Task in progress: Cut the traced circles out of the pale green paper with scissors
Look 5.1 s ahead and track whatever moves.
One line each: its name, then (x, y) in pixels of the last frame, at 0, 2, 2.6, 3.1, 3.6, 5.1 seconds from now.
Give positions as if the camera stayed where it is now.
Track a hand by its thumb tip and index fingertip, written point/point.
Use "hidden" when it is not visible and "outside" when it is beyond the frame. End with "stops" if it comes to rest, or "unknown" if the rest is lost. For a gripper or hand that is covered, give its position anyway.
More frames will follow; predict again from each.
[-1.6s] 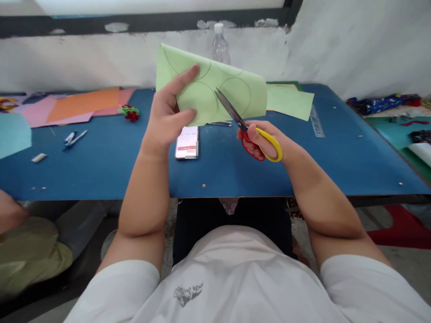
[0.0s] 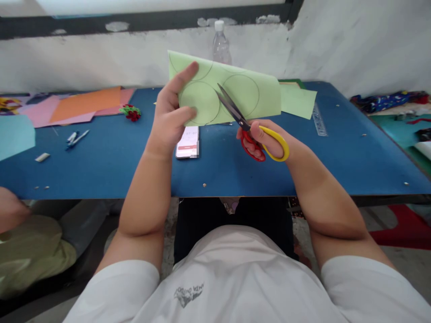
pale green paper with traced circles: (224, 90) (226, 97) (231, 102) (235, 103) (233, 107) (231, 104)
scissors with yellow and red handles: (252, 131) (249, 135) (246, 134) (246, 133) (245, 133) (242, 132)
left hand: (198, 111)/(196, 66) (199, 117)/(195, 67) (205, 122)/(207, 73) (205, 124)/(209, 76) (209, 112)/(205, 78) (219, 105)/(206, 91)
right hand: (248, 124)/(242, 142) (245, 126)/(238, 145) (242, 128)/(236, 142) (241, 130)/(236, 141) (237, 133)/(237, 143) (236, 132)/(240, 142)

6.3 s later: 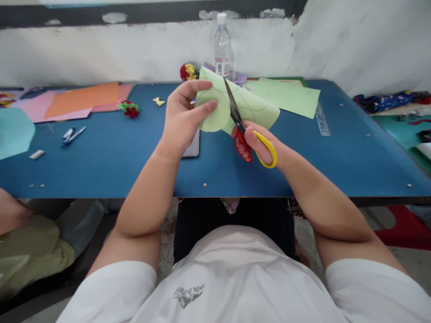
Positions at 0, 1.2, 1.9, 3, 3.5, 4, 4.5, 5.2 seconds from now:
left hand: (220, 103)/(211, 86) (223, 112)/(198, 60) (225, 111)/(204, 65) (213, 109)/(205, 68) stops
right hand: (242, 126)/(234, 138) (239, 125)/(236, 140) (240, 126)/(235, 139) (243, 127)/(235, 139) (242, 126)/(240, 140) (241, 127)/(238, 139) (241, 127)/(241, 140) (239, 128)/(245, 140)

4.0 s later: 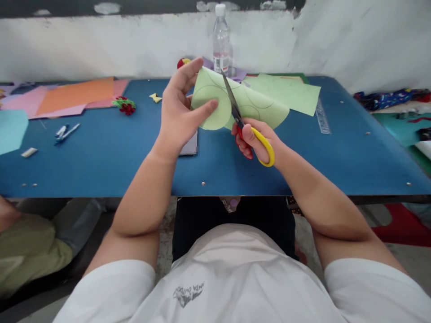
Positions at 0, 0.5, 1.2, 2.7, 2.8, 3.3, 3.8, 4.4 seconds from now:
right hand: (240, 124)/(237, 136) (240, 124)/(240, 138) (237, 126)/(243, 138) (238, 128)/(243, 140) (239, 129)/(245, 140) (239, 128)/(244, 140) (238, 128)/(246, 140) (234, 130)/(246, 141)

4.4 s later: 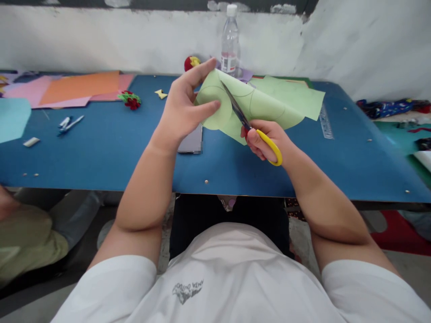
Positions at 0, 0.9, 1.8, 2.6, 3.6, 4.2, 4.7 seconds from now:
pale green paper with traced circles: (244, 105) (234, 104) (230, 106) (224, 111) (226, 112) (227, 113) (225, 109)
left hand: (217, 103)/(215, 62) (214, 105)/(220, 71) (215, 106)/(220, 72) (219, 109)/(222, 76) (221, 115)/(226, 83) (220, 117)/(226, 84) (221, 109)/(218, 64)
right hand: (242, 129)/(251, 141) (242, 131)/(252, 141) (241, 135)/(252, 141) (243, 134)/(252, 144) (242, 137)/(249, 145) (242, 139)/(248, 145) (243, 134)/(245, 139)

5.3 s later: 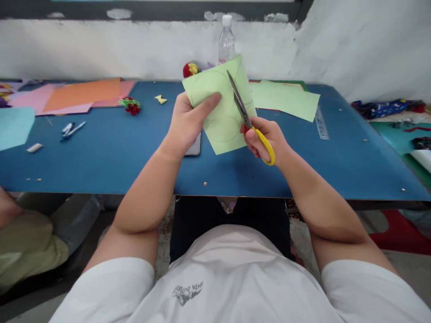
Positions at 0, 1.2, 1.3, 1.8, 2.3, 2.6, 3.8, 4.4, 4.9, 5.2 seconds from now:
pale green paper with traced circles: (222, 102) (230, 107) (231, 106) (236, 107) (237, 107) (236, 107) (229, 110) stops
left hand: (224, 97)/(224, 93) (222, 103)/(223, 105) (222, 103)/(223, 103) (223, 101)/(220, 101) (223, 101)/(219, 103) (224, 99)/(219, 101) (223, 97)/(219, 105) (222, 98)/(219, 103) (222, 91)/(219, 98) (224, 95)/(219, 102)

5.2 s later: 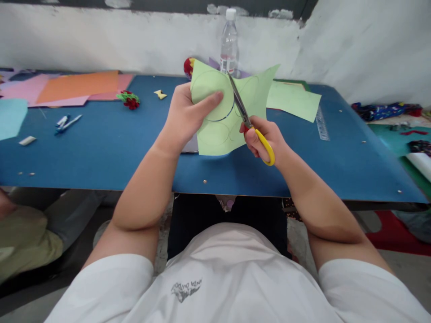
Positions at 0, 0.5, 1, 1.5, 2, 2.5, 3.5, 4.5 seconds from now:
left hand: (227, 90)/(221, 98) (226, 95)/(221, 103) (226, 93)/(222, 103) (225, 92)/(220, 104) (225, 89)/(220, 103) (225, 89)/(220, 101) (222, 89)/(218, 99) (226, 97)/(217, 108)

